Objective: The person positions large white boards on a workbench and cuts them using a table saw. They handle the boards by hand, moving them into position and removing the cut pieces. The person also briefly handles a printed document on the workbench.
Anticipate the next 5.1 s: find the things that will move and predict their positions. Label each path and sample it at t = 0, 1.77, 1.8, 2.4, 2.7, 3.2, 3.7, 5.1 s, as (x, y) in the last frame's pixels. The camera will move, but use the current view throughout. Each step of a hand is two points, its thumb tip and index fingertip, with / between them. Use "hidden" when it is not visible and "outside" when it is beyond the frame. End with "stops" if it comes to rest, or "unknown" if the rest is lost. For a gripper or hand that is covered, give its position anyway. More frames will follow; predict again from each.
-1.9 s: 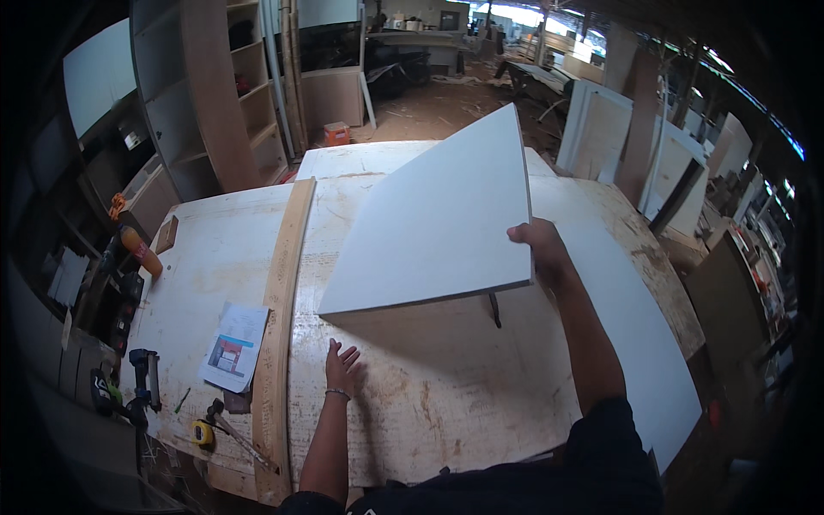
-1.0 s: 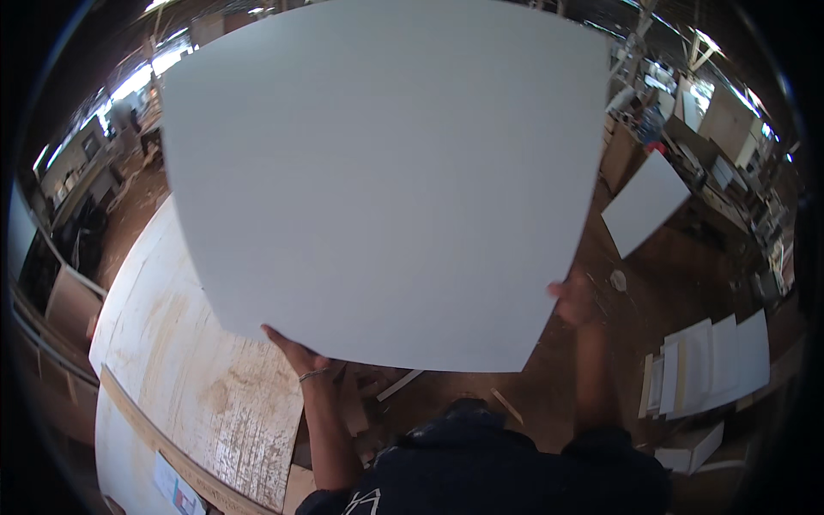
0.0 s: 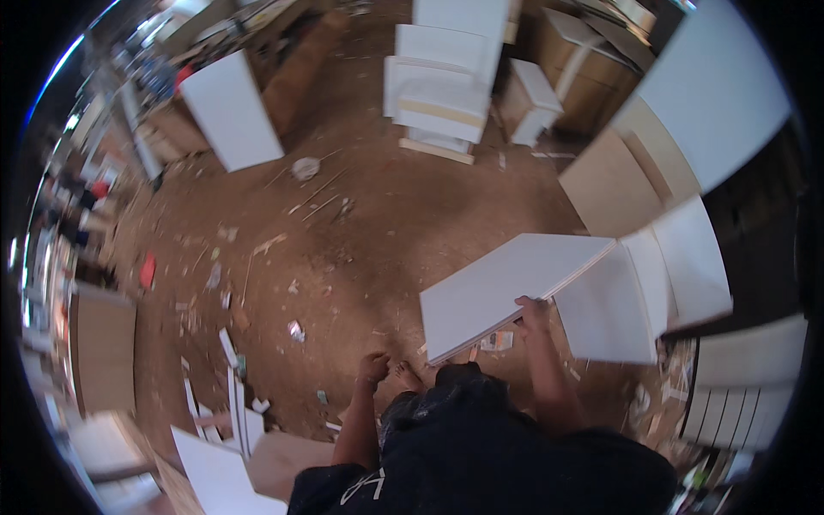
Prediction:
white rectangular board: (502, 286) (591, 170) (589, 170) (594, 178) (597, 167) stops
tan plywood panel: (286, 463) (286, 463) (286, 463) (286, 463) (286, 463) (286, 463) (286, 463) (309, 466)
left hand: (387, 358)/(383, 354) (484, 108)/(480, 115) (483, 113)/(477, 119) (538, 137)/(531, 144) (518, 193)/(515, 205) (459, 315)/(461, 312) (465, 349)/(466, 348) (362, 392)/(363, 386)
right hand: (516, 296)/(520, 291) (615, 166)/(615, 163) (614, 166)/(613, 162) (618, 164)/(618, 167) (554, 156)/(553, 159) (470, 171)/(470, 174) (335, 274)/(334, 273) (337, 494)/(339, 505)

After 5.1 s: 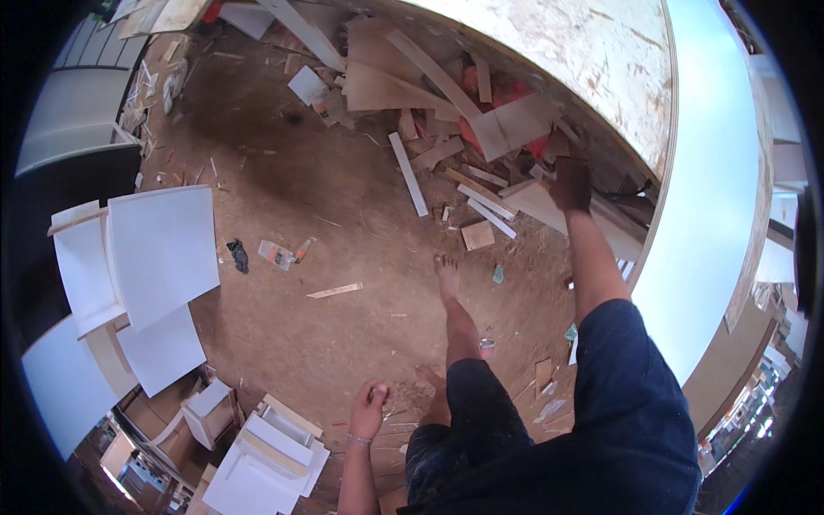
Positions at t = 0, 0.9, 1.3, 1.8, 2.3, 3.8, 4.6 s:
tan plywood panel: (566, 216) (373, 267) (202, 346) (164, 400) (163, 402) hidden hidden
left hand: (382, 387)/(383, 383) (343, 397)/(352, 398) (249, 415)/(254, 411) (317, 445)/(317, 440) (261, 424)/(264, 423) (173, 500)/(176, 498) outside
right hand: (551, 177)/(561, 154) (425, 315)/(414, 292) (208, 356)/(198, 344) (152, 385)/(149, 382) (152, 389)/(149, 385) (193, 382)/(193, 378) (331, 423)/(331, 422)

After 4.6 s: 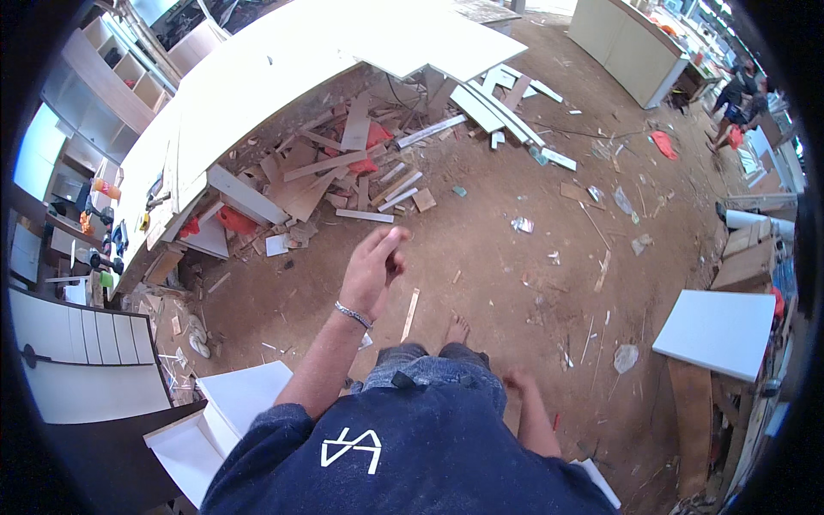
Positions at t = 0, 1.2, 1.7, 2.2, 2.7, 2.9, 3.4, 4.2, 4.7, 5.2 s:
white board with notched corner: (425, 36) (443, 2) (448, 6) (463, 9) (444, 3) (419, 19) (341, 64) (281, 78) (274, 84) (266, 81)
left hand: (397, 233)/(406, 242) (452, 58)/(456, 60) (397, 63)/(399, 57) (408, 28)/(417, 33) (436, 50)/(432, 59) (412, 86)/(405, 97) (307, 165)/(309, 168) (264, 178)/(265, 185) (277, 160)/(283, 161) (272, 159)/(282, 161)
right hand: (508, 372)/(508, 374) (560, 26)/(560, 35) (557, 32)/(557, 42) (589, 39)/(586, 51) (593, 53)/(604, 66) (570, 53)/(583, 65) (472, 46)/(486, 49) (428, 51)/(435, 49) (408, 43)/(409, 36) (410, 43)/(411, 36)

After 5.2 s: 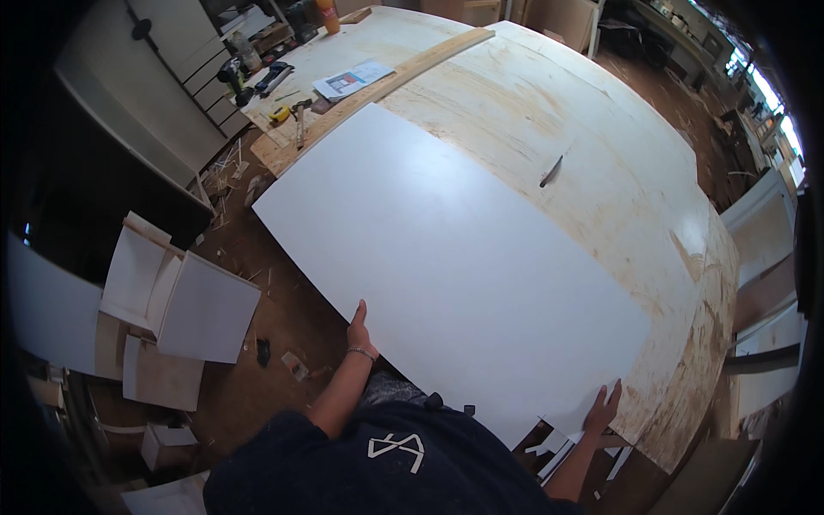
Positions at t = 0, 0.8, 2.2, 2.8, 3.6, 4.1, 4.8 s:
white board with notched corner: (451, 257) (494, 246) (491, 210) (522, 208) (520, 174) (523, 171) (550, 159)
left hand: (364, 300)/(378, 301) (388, 267)/(404, 269) (392, 261)/(392, 233) (383, 225)/(407, 197) (427, 198)/(445, 169) (419, 198)/(442, 171) (440, 174)/(462, 150)
right hand: (605, 389)/(620, 381) (621, 355)/(636, 349) (525, 370)/(547, 344) (528, 344)/(553, 323) (556, 302)/(578, 283) (546, 295)/(569, 275) (562, 260)/(582, 244)

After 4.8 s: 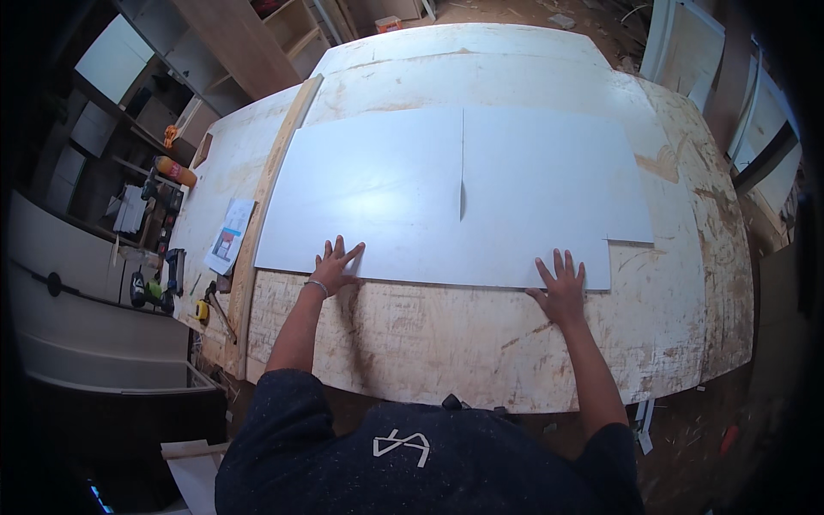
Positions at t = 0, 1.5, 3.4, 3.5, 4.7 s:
white board with notched corner: (451, 193) (540, 157) (624, 387) (624, 385) outside
right hand: (529, 292)/(540, 260) (529, 232)/(539, 202) (583, 465)/(583, 452) (579, 462)/(580, 450) outside

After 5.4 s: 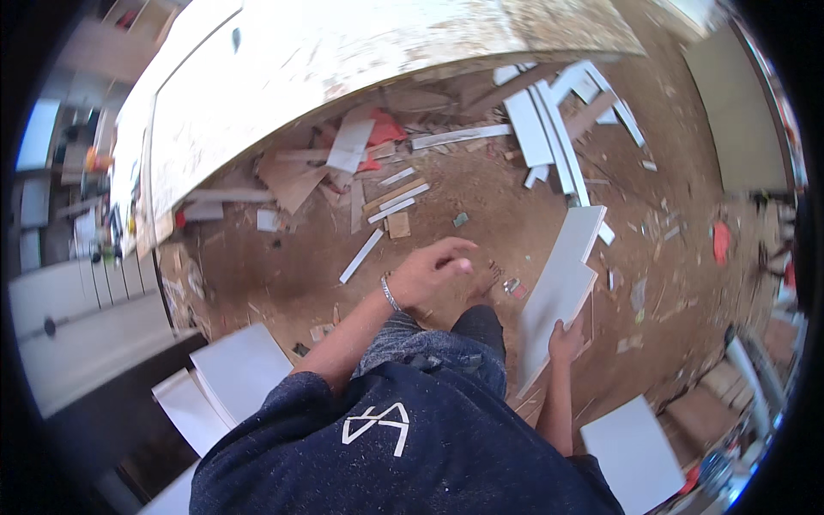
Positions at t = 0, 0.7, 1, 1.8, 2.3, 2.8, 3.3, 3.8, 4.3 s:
white board with notched corner: (558, 296) (367, 268) (314, 285) (323, 281) (299, 202) hidden hidden hidden hidden
left hand: (466, 267)/(465, 251) (339, 310)/(351, 306) (292, 341)/(303, 334) (296, 336)/(306, 327) (270, 258)/(274, 250) (333, 373)/(336, 373) (253, 244)/(259, 243) (315, 359)/(318, 356) (292, 346)/(305, 347)
right hand: (563, 325)/(580, 309) (396, 278)/(412, 266) (338, 310)/(353, 295) (354, 309)/(358, 307) (330, 240)/(334, 230) (459, 333)/(469, 331) (425, 109)/(433, 114) (439, 59)/(436, 81) (411, 204)/(426, 199)

